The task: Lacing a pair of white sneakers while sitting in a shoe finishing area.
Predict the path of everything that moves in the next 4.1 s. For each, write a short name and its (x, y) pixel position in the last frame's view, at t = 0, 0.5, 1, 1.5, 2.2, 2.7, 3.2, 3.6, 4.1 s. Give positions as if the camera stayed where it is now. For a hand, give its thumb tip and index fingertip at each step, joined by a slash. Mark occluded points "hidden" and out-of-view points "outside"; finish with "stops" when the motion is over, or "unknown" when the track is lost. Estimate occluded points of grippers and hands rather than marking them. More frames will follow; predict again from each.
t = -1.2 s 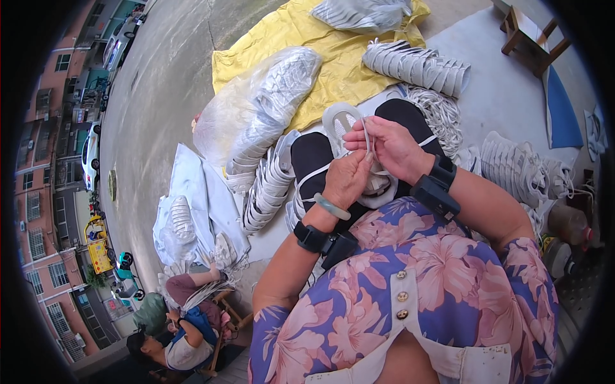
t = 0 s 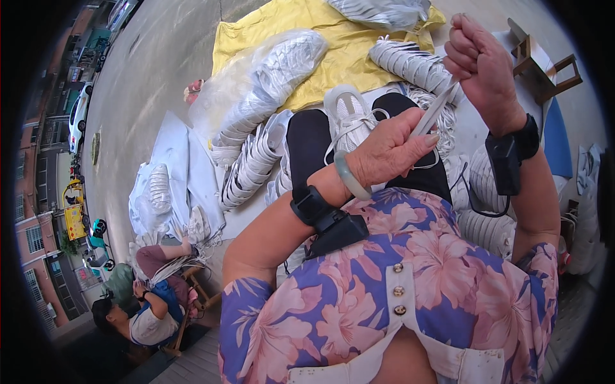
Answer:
white shoelace: (434, 110) (475, 140) (461, 156) (373, 124) (362, 119) (360, 120) (360, 121) (353, 120) (354, 123)
left hand: (436, 140)/(437, 131) (431, 176)/(417, 173) (428, 177)/(413, 181) (393, 182)/(383, 191) (390, 174)/(379, 183) (394, 171)/(385, 177) stops

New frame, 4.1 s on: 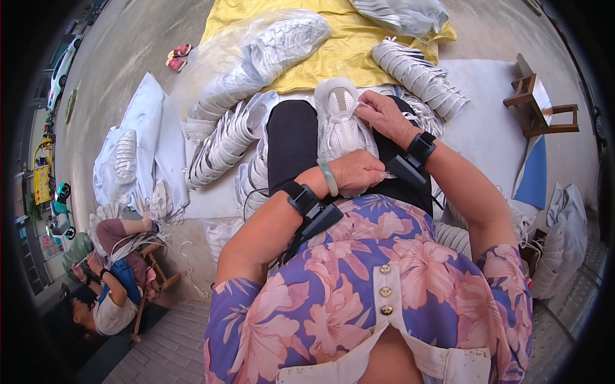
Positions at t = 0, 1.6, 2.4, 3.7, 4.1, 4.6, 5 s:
white shoelace: (350, 119) (345, 134) (350, 147) (360, 143) (358, 139) (372, 141) (361, 133)
white sneaker: (342, 125) (348, 133) (345, 138) (353, 133) stops
left hand: (382, 179)/(371, 183) (395, 204)/(380, 212) (398, 196)/(384, 201) (425, 225)/(401, 228) (414, 212)/(397, 213) (437, 208)/(432, 206) (409, 202)/(412, 195)
right hand: (362, 107)/(361, 103) (361, 108)/(361, 102) (336, 112)/(335, 108) (342, 105)/(352, 97) (365, 112)/(371, 109) (372, 144)/(369, 141) (377, 156)/(378, 155)

